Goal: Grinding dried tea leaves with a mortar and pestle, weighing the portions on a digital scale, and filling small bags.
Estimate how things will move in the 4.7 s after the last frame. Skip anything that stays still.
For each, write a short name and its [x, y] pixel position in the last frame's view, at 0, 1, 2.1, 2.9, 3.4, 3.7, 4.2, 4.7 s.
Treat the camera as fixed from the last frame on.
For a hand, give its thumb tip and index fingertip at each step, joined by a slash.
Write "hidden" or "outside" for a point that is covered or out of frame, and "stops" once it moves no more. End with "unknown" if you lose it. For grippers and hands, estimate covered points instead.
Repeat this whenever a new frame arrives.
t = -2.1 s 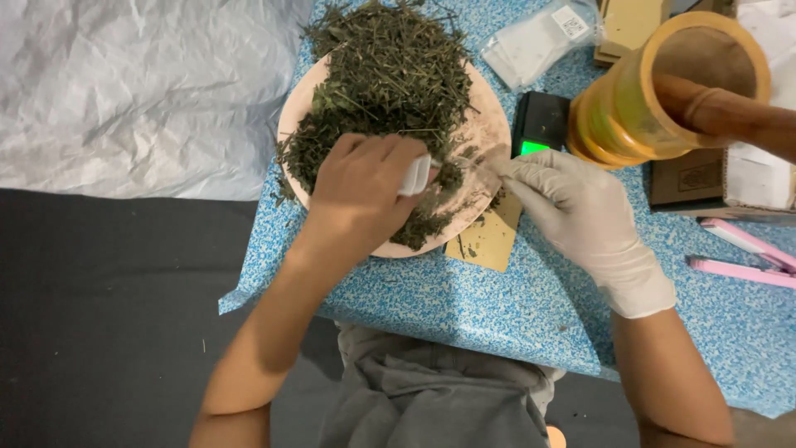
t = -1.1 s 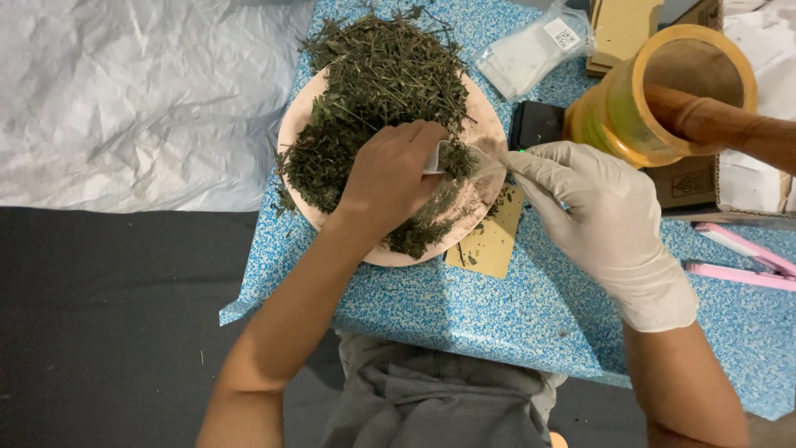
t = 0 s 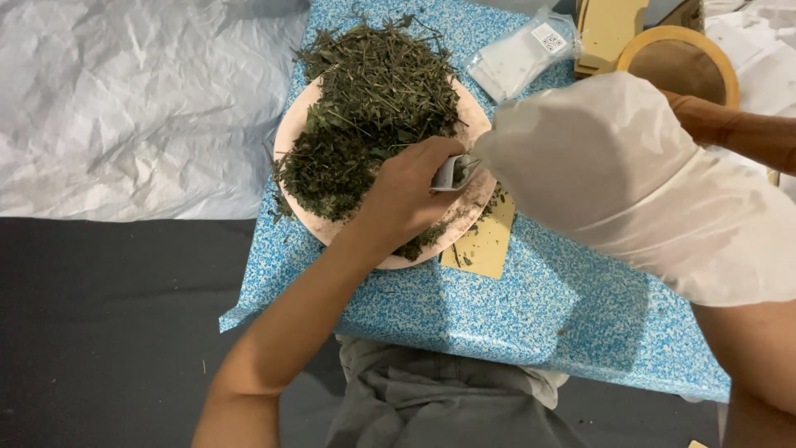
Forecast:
small white tea bag: [449, 174] [416, 148] [377, 132] [537, 146] [529, 124] [546, 118] stops
clear plastic spoon: [471, 164] [478, 106] hidden [411, 171] stops
left hand: [465, 190]/[467, 157] [453, 156]/[449, 150] [384, 99]/[415, 66] [539, 129]/[543, 120] [538, 93]/[538, 55] [521, 95]/[521, 53] [448, 72]/[449, 41] [526, 114]/[498, 109]
right hand: [599, 143]/[573, 132] [566, 68]/[555, 118] [431, 165]/[421, 139] [566, 198]/[563, 186] [556, 214]/[557, 197] [551, 224]/[553, 204] [540, 230]/[539, 211] [529, 227]/[529, 218]

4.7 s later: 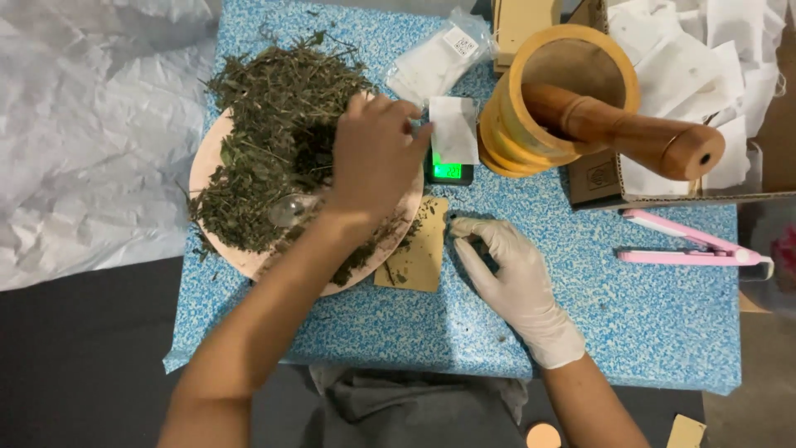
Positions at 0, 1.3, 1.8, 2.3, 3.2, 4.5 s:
small white tea bag: [454, 129] [498, 258] hidden hidden hidden hidden
round pink plate: [306, 187] [306, 187] [303, 177] [319, 184] [321, 191] [322, 191]
left hand: [436, 126]/[415, 121] [456, 253]/[456, 246] [213, 228]/[181, 209] [239, 261]/[200, 234] [239, 271]/[213, 251] [298, 253]/[295, 223]
right hand: [455, 237]/[453, 229] [492, 262]/[496, 265] unknown

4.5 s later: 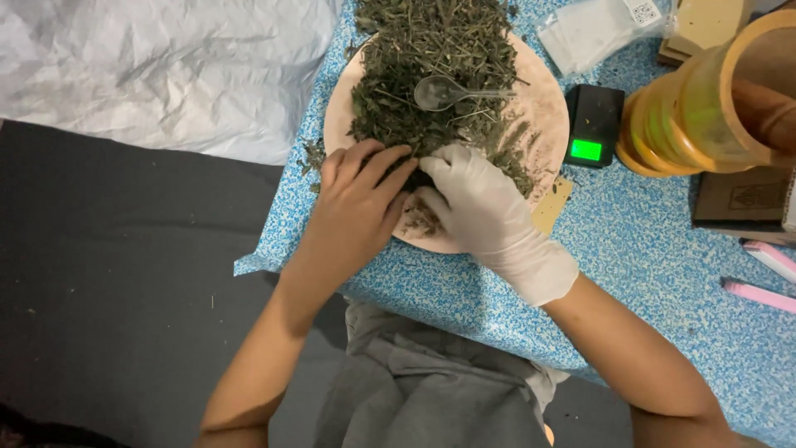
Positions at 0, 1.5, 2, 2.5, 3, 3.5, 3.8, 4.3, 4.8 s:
left hand: [407, 193]/[412, 161] [378, 163]/[394, 147] [355, 168]/[385, 147] [361, 155]/[366, 138] stops
right hand: [421, 186]/[428, 170] [471, 191]/[471, 174] [402, 188]/[414, 180] [441, 104]/[440, 86] [436, 136]/[436, 129] [408, 183]/[409, 165] [430, 182]/[432, 177] [524, 171]/[517, 164] [514, 169]/[533, 158]

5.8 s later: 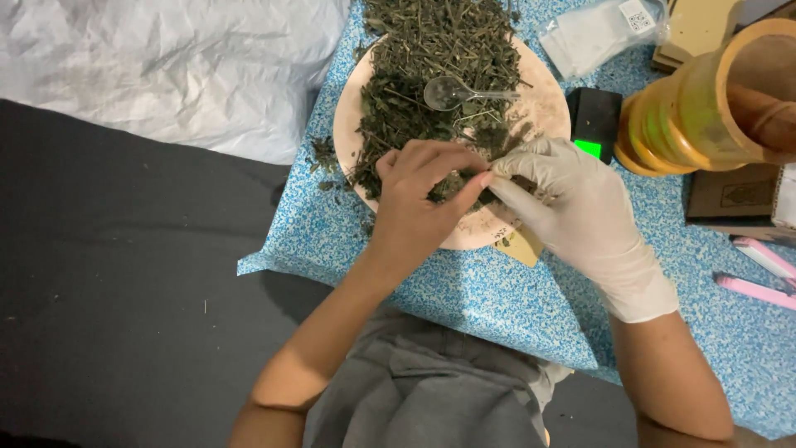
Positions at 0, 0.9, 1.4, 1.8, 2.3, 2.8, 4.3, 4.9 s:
left hand: [488, 182]/[488, 171] [414, 117]/[418, 101] [361, 126]/[377, 115] [351, 128]/[368, 114] [352, 128]/[368, 116] [352, 128]/[366, 118] [355, 130]/[363, 120] [345, 127]/[362, 117]
right hand: [490, 183]/[498, 175] [469, 183]/[490, 175] [487, 173]/[490, 163] [449, 194]/[447, 191] [408, 184]/[410, 159] [431, 145]/[432, 148] [463, 190]/[458, 160] [465, 185]/[465, 184]

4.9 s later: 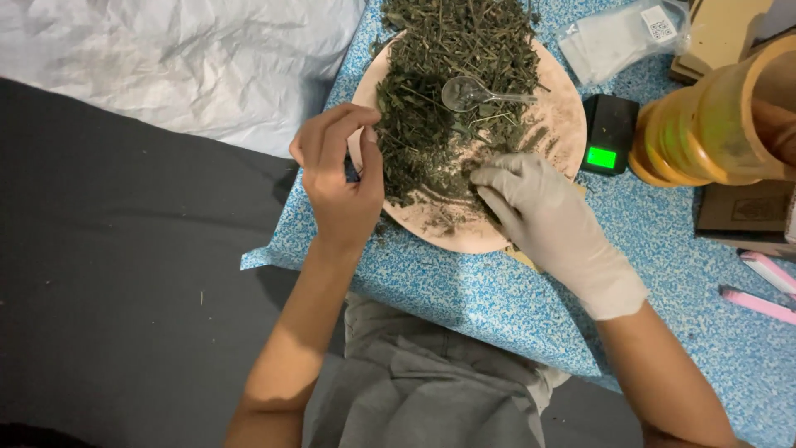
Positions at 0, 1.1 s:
right hand: [479, 191]/[478, 189] [425, 147]/[422, 152]

